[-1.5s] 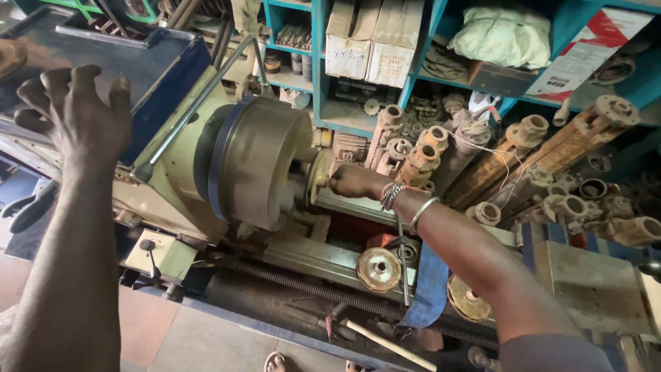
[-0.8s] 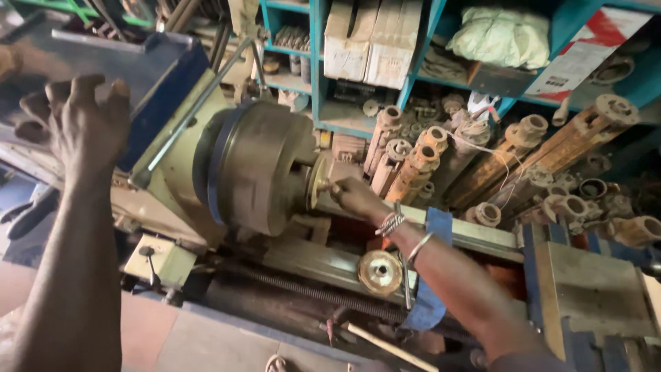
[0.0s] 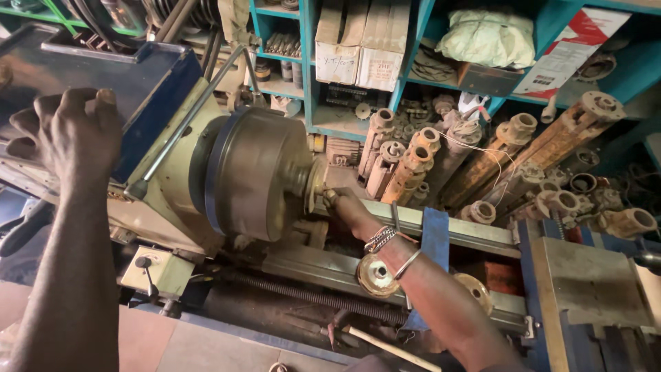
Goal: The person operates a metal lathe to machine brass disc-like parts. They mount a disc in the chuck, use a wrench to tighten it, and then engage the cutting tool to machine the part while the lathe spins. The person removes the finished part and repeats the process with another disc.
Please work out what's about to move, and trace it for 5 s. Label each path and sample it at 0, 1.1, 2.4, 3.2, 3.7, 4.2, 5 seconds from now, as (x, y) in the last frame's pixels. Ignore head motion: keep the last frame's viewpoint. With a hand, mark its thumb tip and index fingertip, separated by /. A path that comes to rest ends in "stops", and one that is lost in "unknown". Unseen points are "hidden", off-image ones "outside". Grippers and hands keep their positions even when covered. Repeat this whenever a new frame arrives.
small metal scraper tool: (327, 196) (327, 196) (329, 193) (348, 236) (357, 263) (351, 241) (335, 167)
left hand: (109, 96)/(95, 98) (124, 98)/(106, 100) (118, 105)/(60, 87) (121, 119)/(52, 90) (341, 297)/(330, 276) (346, 261)/(345, 253) outside
right hand: (327, 192)/(325, 204) (326, 200)/(326, 202) (330, 194)/(327, 200) (353, 250)/(346, 242) (347, 275)/(352, 263) (359, 224)/(352, 242) (334, 162)/(333, 163)

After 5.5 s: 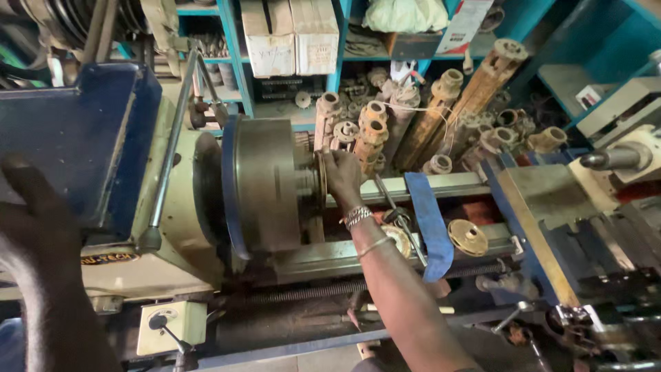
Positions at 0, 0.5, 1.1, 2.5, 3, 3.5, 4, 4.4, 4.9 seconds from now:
small metal scraper tool: (327, 154) (328, 157) hidden hidden hidden (347, 177) (327, 174) (326, 175) (328, 170)
left hand: (19, 177)/(20, 173) (25, 179)/(40, 183) (18, 180)/(14, 166) (86, 173)/(71, 167) (88, 158)/(82, 165) (100, 165)/(93, 181) (102, 169)/(100, 175) (98, 173)/(103, 180) (96, 173)/(104, 178)
right hand: (323, 148)/(329, 162) (323, 147)/(328, 157) (319, 152)/(322, 164) (320, 151)/(317, 162) (317, 153)/(321, 161) (352, 168)/(344, 176) (330, 181)/(329, 167) (330, 174)/(336, 177) (329, 172)/(332, 179)

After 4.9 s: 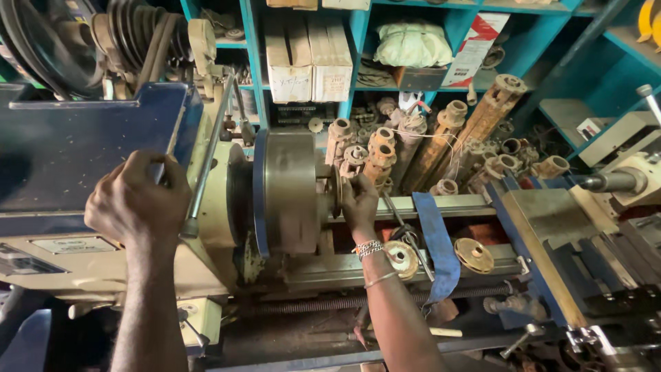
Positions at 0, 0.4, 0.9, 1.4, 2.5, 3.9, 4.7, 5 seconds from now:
left hand: (155, 164)/(160, 169) (153, 177)/(162, 172) (149, 183)/(158, 172) (143, 183)/(151, 168) (146, 185)/(155, 171) (147, 192)/(156, 175) (139, 191)/(150, 173) (144, 187)/(154, 168)

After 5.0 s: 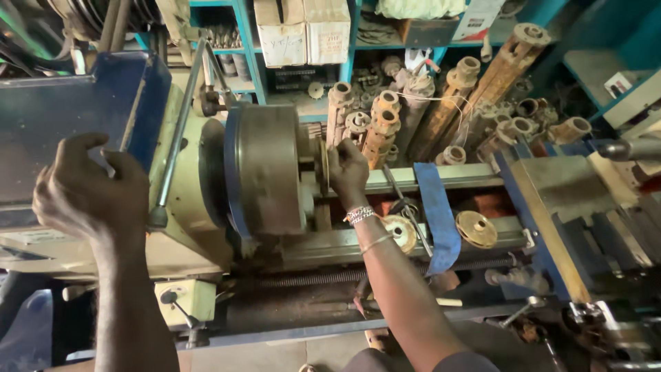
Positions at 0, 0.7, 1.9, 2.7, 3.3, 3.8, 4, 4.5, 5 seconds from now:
T-handle chuck wrench: (404, 207) (404, 207) (404, 207) (400, 197) (407, 149) (400, 136) (392, 135) (300, 103) (263, 163)
small metal scraper tool: (333, 152) (338, 142) (335, 233) (348, 250) stops
round steel lathe chuck: (266, 170) (266, 170) (266, 170) (266, 170) (266, 170) (266, 170) (266, 170) (268, 174) (268, 193)
black switch lever: (179, 307) (179, 307) (179, 307) (176, 284) (169, 304) (167, 345) outside stops
left hand: (96, 171)/(105, 150) (91, 173)/(101, 152) (87, 180)/(60, 162) (205, 280)/(150, 289) (202, 288)/(146, 293) (191, 276)/(151, 280) (217, 240)/(183, 234) (235, 187)/(216, 178) (238, 197)/(213, 189)
right hand: (331, 145)/(338, 155) (339, 136)/(346, 141) (342, 232)/(341, 230) (397, 200)/(407, 195) (403, 155)/(408, 148) (390, 143)/(387, 135) (383, 133)/(382, 128) (290, 113)/(287, 109) (272, 160)/(251, 166)

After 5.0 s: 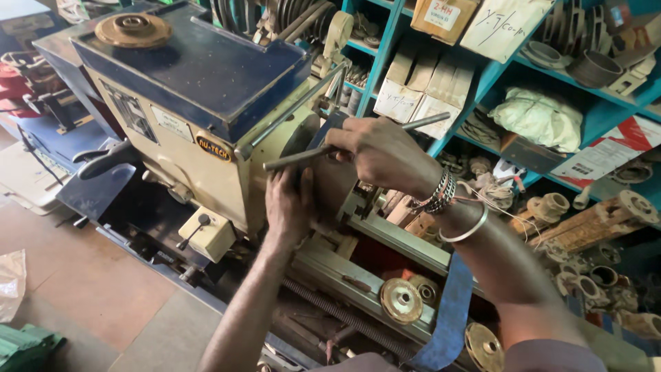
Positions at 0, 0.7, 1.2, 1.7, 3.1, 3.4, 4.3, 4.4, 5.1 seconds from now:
brass impeller disc: (371, 200) (371, 200) (371, 200) (371, 200) (371, 200) (371, 200) (380, 184) (386, 194) (405, 232)
T-handle chuck wrench: (346, 146) (328, 129) (325, 126) (336, 134) (363, 95) (362, 125) (361, 79) (370, 96) (370, 96)
round steel lathe chuck: (330, 181) (348, 165) stops
left hand: (308, 172)/(295, 157) (315, 134)/(305, 117) (320, 136)/(324, 107) (339, 145)/(330, 110) (357, 107)/(322, 84) (364, 135)/(322, 130) (373, 112)/(355, 101) (443, 143)/(423, 122) (418, 265)/(412, 190)
right hand: (351, 152)/(336, 148) (339, 136)/(339, 141) (344, 148)/(339, 125) (384, 170)/(377, 120) (406, 100)/(429, 121) (408, 111)/(410, 114) (363, 221)/(400, 154) (354, 218)/(389, 164) (404, 254)/(407, 216)

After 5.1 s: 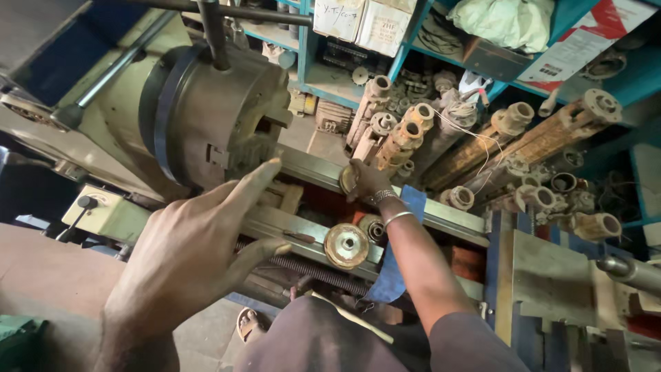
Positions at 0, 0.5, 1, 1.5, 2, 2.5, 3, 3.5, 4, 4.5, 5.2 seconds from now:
brass impeller disc: (374, 228) (374, 228) (369, 228) (371, 226) (380, 227) (400, 218) (344, 221) (236, 243) (259, 228) (302, 212) (270, 242)
left hand: (284, 249)/(270, 151) (219, 272)/(211, 194) (232, 274)/(243, 198) (219, 287)/(222, 217) (238, 286)/(244, 218) (251, 296)/(260, 236) (349, 285)/(312, 187) (203, 214)/(266, 175) (234, 206)/(260, 173) (293, 224)/(285, 185) (258, 240)/(259, 226)
right hand: (352, 203)/(352, 161) (381, 201)/(387, 196) (373, 222)/(376, 227) (377, 239)/(385, 227) (384, 235)/(394, 222) (419, 208)/(410, 200) (389, 222)/(368, 199) (277, 255)/(290, 210) (274, 269)/(288, 221) (339, 237)/(324, 227) (323, 211)/(346, 176)

